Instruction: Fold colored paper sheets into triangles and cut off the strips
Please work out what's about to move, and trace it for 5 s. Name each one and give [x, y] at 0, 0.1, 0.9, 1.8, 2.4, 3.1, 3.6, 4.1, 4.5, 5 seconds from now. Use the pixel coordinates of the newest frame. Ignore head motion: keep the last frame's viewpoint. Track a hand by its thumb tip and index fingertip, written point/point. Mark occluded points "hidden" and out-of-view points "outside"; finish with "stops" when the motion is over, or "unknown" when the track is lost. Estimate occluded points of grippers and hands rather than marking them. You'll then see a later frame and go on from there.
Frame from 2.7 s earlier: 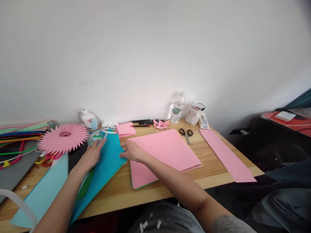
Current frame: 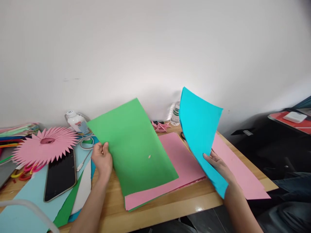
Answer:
green paper sheet: [132, 148] [134, 149] [115, 137] [155, 163] [167, 164] [167, 164] [168, 164] [167, 164] [166, 163] [164, 157]
turquoise paper sheet: [200, 133] [198, 136] [179, 153] [185, 150] [179, 136] [180, 137] [180, 137] [179, 137] [180, 134] [134, 145]
left hand: [109, 143]/[105, 147] [109, 143]/[105, 148] [98, 142]/[93, 148] [130, 148]/[125, 152] [101, 160]/[102, 158] [93, 160]/[89, 157] [89, 165]/[94, 159] [94, 164]/[95, 160] [100, 158]/[101, 157] [142, 150]/[138, 149]
right hand: [204, 154]/[199, 146] [203, 155]/[198, 145] [198, 156]/[195, 150] [190, 156]/[186, 154] [187, 158]/[187, 152] [187, 161]/[187, 153] [187, 160]/[187, 153] [187, 160]/[187, 153] [189, 159]/[187, 152] [185, 155]/[182, 150]

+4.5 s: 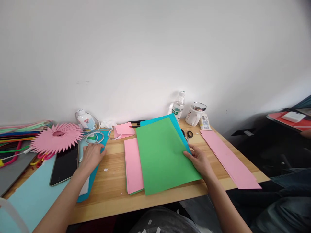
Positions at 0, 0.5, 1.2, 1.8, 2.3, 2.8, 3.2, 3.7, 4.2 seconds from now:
green paper sheet: [164, 156] [162, 149] [165, 144] [164, 145] [162, 147] [165, 142] [168, 141] [179, 132] [186, 132]
turquoise paper sheet: [177, 129] [135, 139] [139, 144] [138, 146] [137, 149] [138, 147] [141, 153] [144, 130] [154, 136]
stack of turquoise paper sheets: hidden hidden hidden hidden hidden hidden hidden [153, 168] [142, 159]
left hand: [105, 150]/[106, 150] [142, 142]/[139, 142] [144, 143]/[138, 140] [137, 137]/[135, 134] [138, 139]/[135, 139] [133, 135]/[132, 142] [136, 138]/[134, 139] [133, 135]/[130, 139] [129, 134]/[126, 141]
right hand: [184, 151]/[184, 146] [181, 148]/[179, 144] [183, 146]/[182, 142] [184, 145]/[182, 143] [181, 147]/[182, 149] [184, 145]/[183, 144] [184, 146]/[183, 146] [189, 143]/[189, 138] [197, 144]/[197, 140]

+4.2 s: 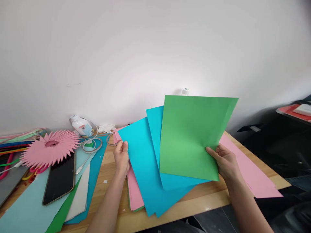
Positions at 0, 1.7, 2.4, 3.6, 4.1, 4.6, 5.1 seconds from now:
green paper sheet: [193, 136] [184, 153] [180, 163] [202, 175] stops
turquoise paper sheet: [156, 139] [179, 178] [181, 190] [208, 213] hidden hidden hidden
stack of turquoise paper sheets: [146, 168] [170, 194] [102, 197] [121, 202] [159, 177] [182, 207] [182, 207]
left hand: [129, 141]/[126, 148] [155, 159]/[151, 154] [80, 190]/[80, 171] unknown
right hand: [207, 148]/[206, 143] [201, 155]/[196, 150] [197, 160]/[192, 151] [144, 189]/[137, 174] [172, 167]/[176, 149] [135, 177]/[134, 171] [95, 165]/[98, 165]

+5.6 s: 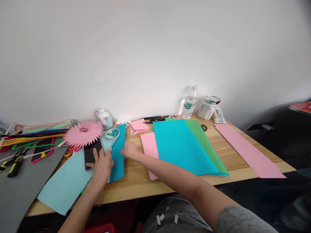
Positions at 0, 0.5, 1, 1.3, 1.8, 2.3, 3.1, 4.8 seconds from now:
stack of turquoise paper sheets: [180, 148] [180, 148] [180, 148] [180, 148] [180, 148] [180, 148] [180, 148] [213, 150]
turquoise paper sheet: [146, 149] [175, 146] [180, 145] [180, 145] [180, 145] [180, 145] [180, 145] hidden
pale blue paper sheet: [66, 181] [66, 181] [66, 181] [64, 181] [4, 193] [115, 166] [182, 150] [218, 135]
torn dark green paper: [98, 177] [98, 177] [98, 177] [91, 185] [77, 176] [146, 150] [192, 134] hidden
left hand: [108, 159]/[111, 154] [101, 167]/[92, 159] [84, 190]/[85, 175] [77, 194]/[88, 184] [63, 163]/[75, 159] unknown

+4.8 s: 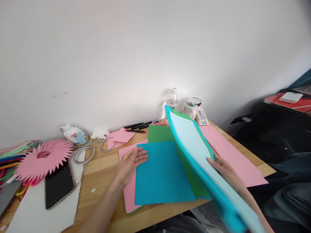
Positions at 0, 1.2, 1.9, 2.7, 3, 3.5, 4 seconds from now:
stack of turquoise paper sheets: [197, 165] [154, 190] [154, 191] [155, 171] [157, 170] [161, 171] [154, 172]
pale blue paper sheet: [199, 152] [184, 184] [184, 181] [185, 170] [182, 171] [184, 167] [182, 166]
torn dark green paper: hidden [200, 149] [192, 139] [162, 118] [163, 121] [170, 116] [165, 115]
left hand: [139, 148]/[144, 149] [158, 166]/[164, 164] [158, 164]/[165, 160] [149, 154]/[143, 152] [152, 150]/[144, 149] [158, 152]/[152, 147] [149, 149]/[150, 145]
right hand: [207, 159]/[200, 154] [192, 159]/[191, 156] [190, 156]/[188, 152] [196, 156]/[192, 148] stops

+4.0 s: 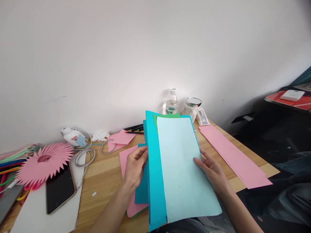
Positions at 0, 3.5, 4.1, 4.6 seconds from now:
green paper sheet: hidden [169, 170] [210, 128] [169, 157]
turquoise paper sheet: [142, 189] hidden [199, 190] [164, 208]
stack of turquoise paper sheets: [155, 175] [152, 200] [152, 200] hidden
pale blue paper sheet: [184, 168] [173, 198] [173, 198] hidden
turquoise paper sheet: hidden [145, 132] [136, 153] [138, 174]
left hand: [150, 151]/[151, 147] [119, 135]/[117, 135] [117, 147]/[112, 139] [135, 151]/[136, 148]
right hand: [197, 158]/[193, 149] [176, 148]/[176, 143] [228, 141]/[226, 129] [185, 155]/[182, 150]

